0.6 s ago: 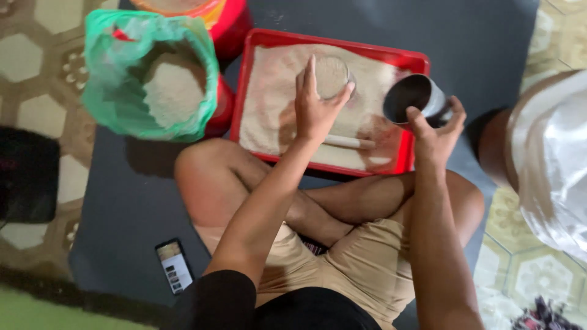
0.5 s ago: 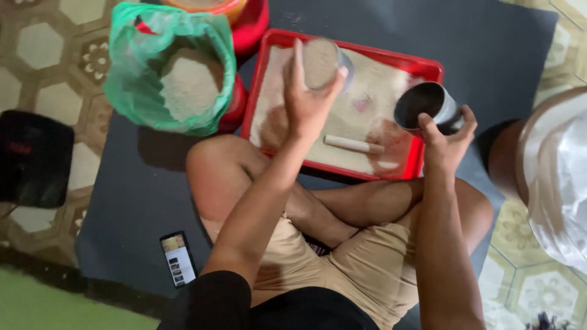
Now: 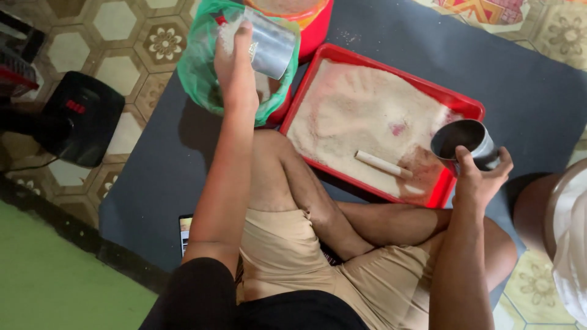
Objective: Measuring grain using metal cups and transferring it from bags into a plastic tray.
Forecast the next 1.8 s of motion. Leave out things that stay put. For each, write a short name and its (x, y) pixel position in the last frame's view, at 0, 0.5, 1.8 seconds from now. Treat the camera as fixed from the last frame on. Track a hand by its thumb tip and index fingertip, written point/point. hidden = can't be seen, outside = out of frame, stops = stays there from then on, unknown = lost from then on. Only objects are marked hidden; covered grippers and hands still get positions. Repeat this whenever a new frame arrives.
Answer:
shiny metal cup: (264, 46) (252, 43) (252, 56)
left hand: (244, 30)/(244, 21) (218, 27)/(235, 25) (229, 45)/(240, 41)

